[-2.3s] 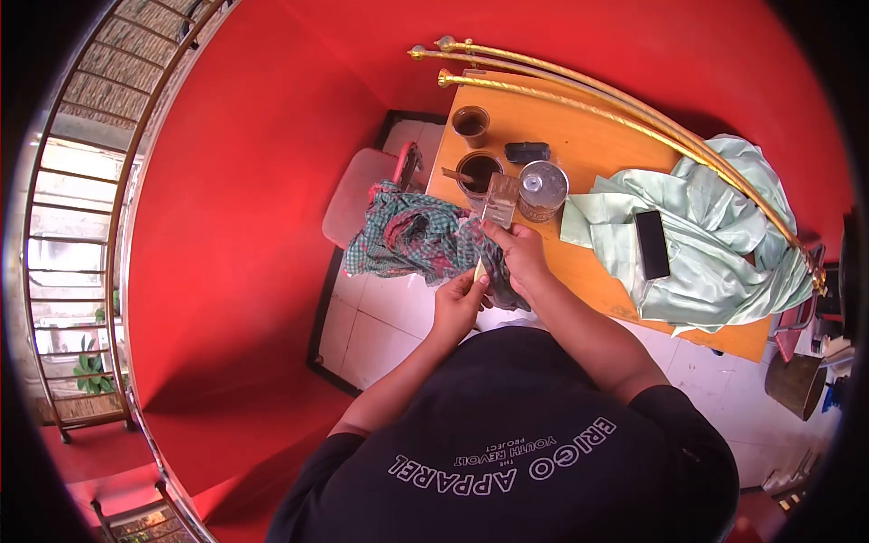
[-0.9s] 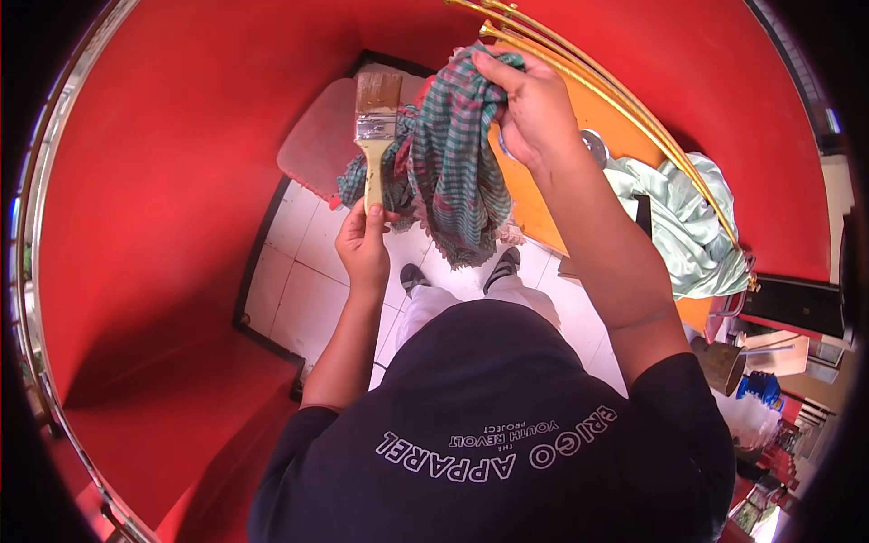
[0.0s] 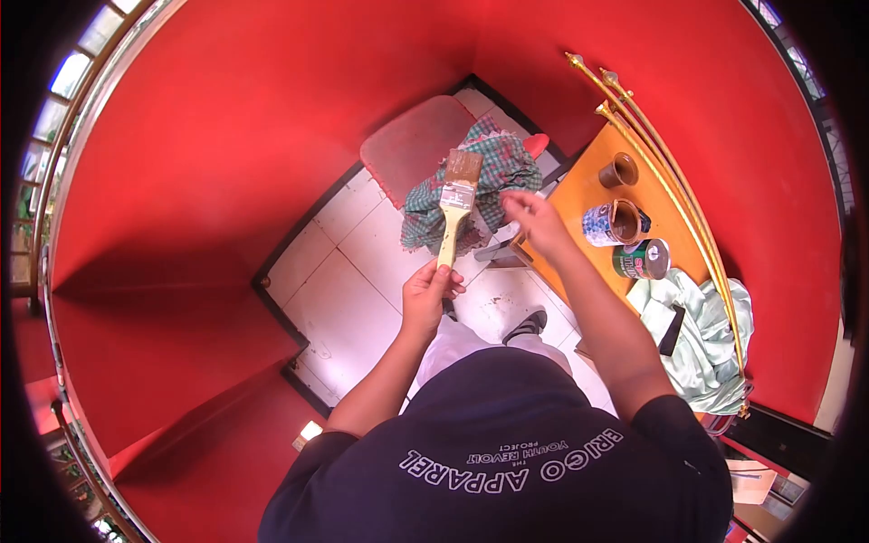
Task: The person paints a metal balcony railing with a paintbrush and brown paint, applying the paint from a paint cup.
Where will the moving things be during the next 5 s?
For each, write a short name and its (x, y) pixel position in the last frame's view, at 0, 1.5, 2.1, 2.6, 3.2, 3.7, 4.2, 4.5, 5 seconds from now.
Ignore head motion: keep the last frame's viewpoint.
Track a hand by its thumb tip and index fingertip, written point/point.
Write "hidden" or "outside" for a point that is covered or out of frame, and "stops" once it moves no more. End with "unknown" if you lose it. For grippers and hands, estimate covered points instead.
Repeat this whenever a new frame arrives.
paintbrush with pale yellow handle: (456, 208) (720, 295) (699, 307) (712, 284) (674, 332) (558, 533) outside outside outside
plastic cup of brown paint: (619, 170) (619, 170) (623, 160) (648, 184) (581, 438) outside outside outside outside
left hand: (445, 265)/(455, 260) (598, 186)/(593, 149) (629, 178)/(627, 155) (671, 220)/(653, 172) (612, 445)/(565, 432) unknown
right hand: (507, 200)/(502, 193) (717, 317)/(713, 299) (690, 326)/(687, 314) (711, 308)/(706, 291) (690, 344)/(686, 330) (606, 530)/(559, 512) outside outside outside

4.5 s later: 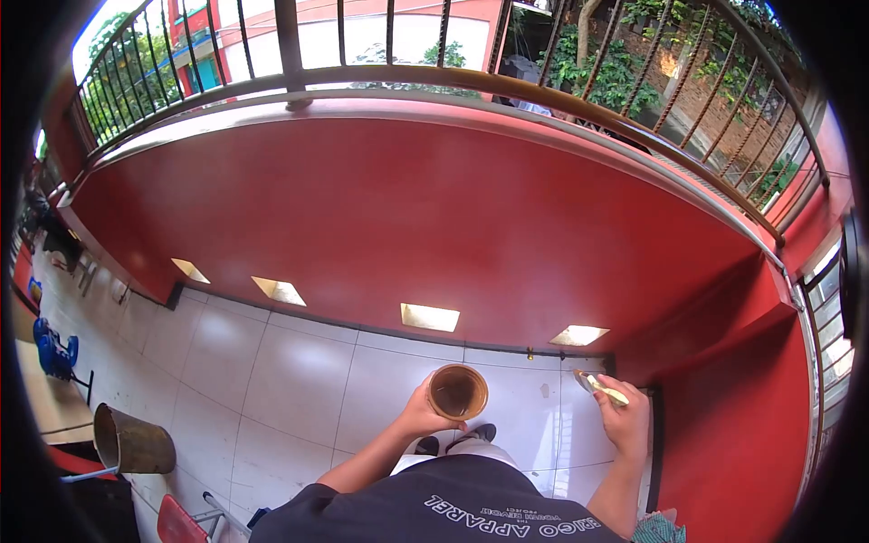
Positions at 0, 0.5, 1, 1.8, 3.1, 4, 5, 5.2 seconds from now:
paintbrush with pale yellow handle: (599, 388) (674, 311) (655, 243) (595, 196) (669, 241) (676, 156) (661, 121) (657, 118)
plastic cup of brown paint: (458, 392) (562, 305) (607, 266) (578, 224) (610, 229) (607, 158) (581, 176) (581, 181)
left hand: (468, 430)/(461, 373) (569, 341)/(561, 289) (616, 302)/(606, 250) (584, 253)/(582, 214) (615, 261)/(607, 215) (619, 187)/(602, 160) (592, 205)/(577, 175) (591, 210)/(577, 180)
right hand: (599, 391)/(605, 380) (696, 305)/(687, 307) (669, 232)/(665, 235) (594, 192)/(595, 195) (693, 228)/(687, 233) (696, 173)/(686, 167) (659, 126)/(664, 120) (657, 125)/(661, 117)

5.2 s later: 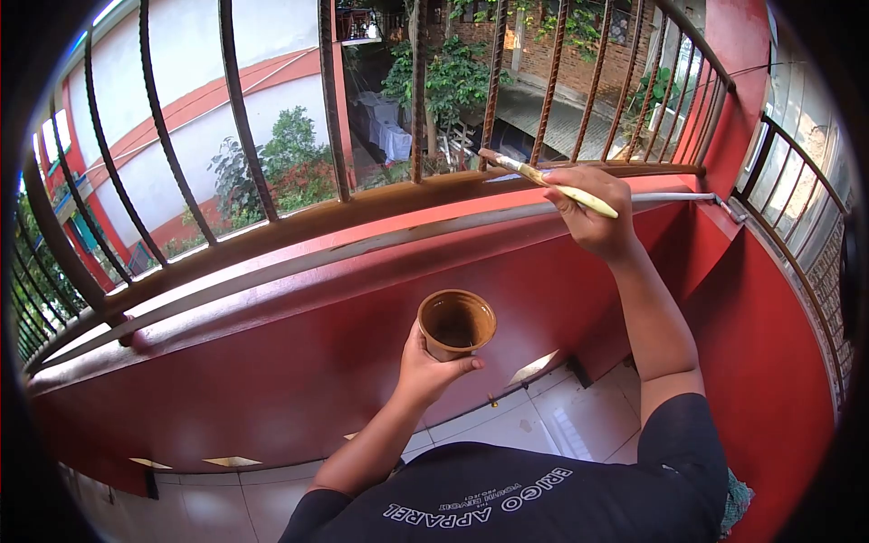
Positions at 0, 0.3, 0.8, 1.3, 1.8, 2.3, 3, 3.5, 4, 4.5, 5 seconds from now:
paintbrush with pale yellow handle: (543, 181) (550, 125) (519, 186) (525, 146) (494, 148) (506, 159) (551, 83) (568, 87) (536, 101) (557, 52) (573, 52)
plastic cup of brown paint: (456, 323) (461, 330) (462, 342) (459, 345) (451, 342) (464, 327) (506, 312) (481, 316) (482, 321) (478, 329) (476, 335)
left hand: (485, 362)/(451, 310) (488, 369)/(455, 314) (490, 379)/(455, 324) (483, 383)/(454, 326) (467, 381)/(449, 323) (477, 365)/(461, 310) (523, 347)/(498, 295) (499, 351)/(473, 298) (498, 356)/(477, 301) (494, 364)/(474, 309) (493, 369)/(472, 316)
right hand: (546, 191)/(549, 176) (548, 135)/(551, 118) (525, 195)/(527, 181) (522, 148)/(524, 138) (495, 140)/(501, 136) (512, 173)/(511, 158) (580, 78)/(570, 74) (602, 87)/(593, 83) (538, 114)/(538, 97) (563, 56)/(566, 46) (611, 53)/(600, 50)

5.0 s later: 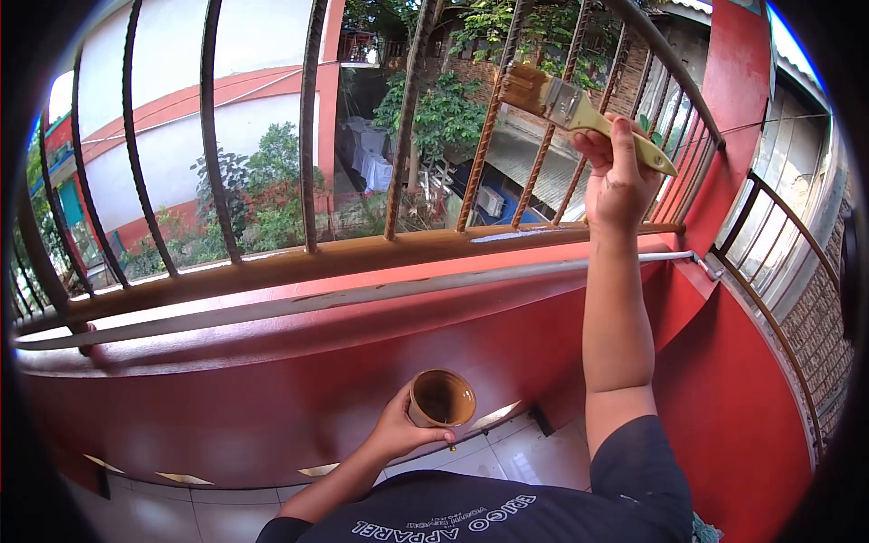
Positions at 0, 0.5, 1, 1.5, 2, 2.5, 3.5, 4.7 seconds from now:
paintbrush with pale yellow handle: (581, 115) (568, 113) (522, 118) (526, 142) (561, 183) (597, 109) (574, 90) (536, 144)
plastic cup of brown paint: (441, 399) (439, 399) (436, 409) (419, 415) (433, 408) (460, 406) (435, 409) (444, 420)
left hand: (458, 436)/(438, 379) (455, 435)/(438, 378) (447, 448)/(438, 388) (425, 455)/(421, 394) (447, 446)/(429, 387) (478, 442)/(456, 386) (445, 448)/(437, 386) (447, 459)/(444, 397)
right hand: (622, 121)/(610, 116) (605, 116)/(594, 115) (507, 101)/(521, 101) (520, 129)/(532, 127) (557, 190)/(559, 175) (610, 109)/(603, 102) (591, 75)/(584, 75) (538, 161)/(544, 147)

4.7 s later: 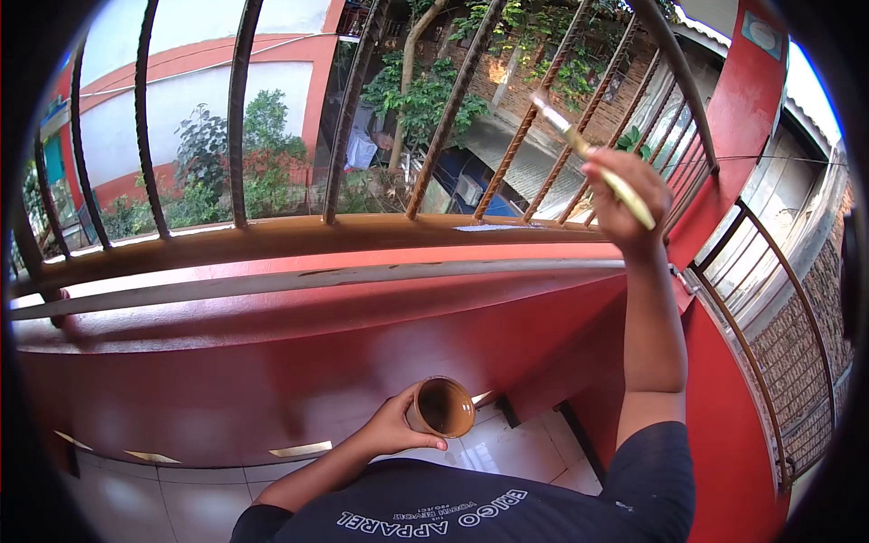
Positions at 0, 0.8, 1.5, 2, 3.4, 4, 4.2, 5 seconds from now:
paintbrush with pale yellow handle: (584, 149) (562, 232) (570, 226) (591, 197) (627, 139) (639, 133) (631, 153) (632, 116)
plastic cup of brown paint: (443, 409) (444, 404) (440, 405) (463, 410) stops
left hand: (447, 448)/(442, 384) (456, 442)/(438, 380) (454, 440)/(438, 383) (487, 441)/(454, 391) (494, 434)/(454, 390) (494, 438)/(453, 393) (491, 437)/(455, 393) (482, 441)/(455, 387)
right hand: (583, 165)/(592, 154) (579, 239)/(577, 231) (593, 231)/(587, 224) (592, 206)/(596, 197) (625, 142)/(629, 133) (643, 133)/(638, 128) (635, 150)/(629, 146) (644, 117)/(635, 107)

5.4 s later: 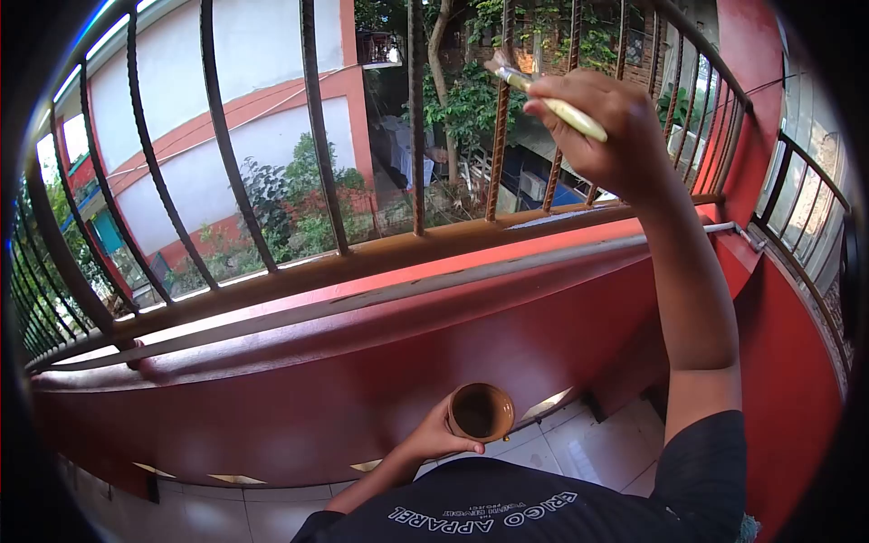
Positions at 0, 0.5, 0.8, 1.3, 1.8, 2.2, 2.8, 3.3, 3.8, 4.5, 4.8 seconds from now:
paintbrush with pale yellow handle: (540, 95) (518, 124) (547, 84) (579, 87) (558, 150) (617, 269) (678, 393) (632, 429) hidden hidden hidden
plastic cup of brown paint: (481, 413) (460, 419) (465, 414) (472, 402) (475, 398) (468, 402) (524, 392) (557, 395) (524, 417) (436, 442) (408, 451)
left hand: (488, 453)/(483, 390) (456, 458)/(466, 397) (463, 452)/(468, 393) (482, 441)/(474, 381) (486, 436)/(474, 378) (480, 442)/(467, 382) (522, 424)/(524, 386) (567, 422)/(548, 382) (537, 446)/(513, 406) (439, 479)/(444, 418) (414, 488)/(426, 434)
right hand: (541, 112)/(540, 94) (524, 143)/(516, 124) (555, 88)/(556, 76) (588, 98)/(591, 85) (566, 158)/(567, 144) (640, 290)/(641, 273) (699, 402)/(692, 396) (632, 444)/(634, 443) (612, 477)/(612, 480) (570, 516)/(575, 516) outside

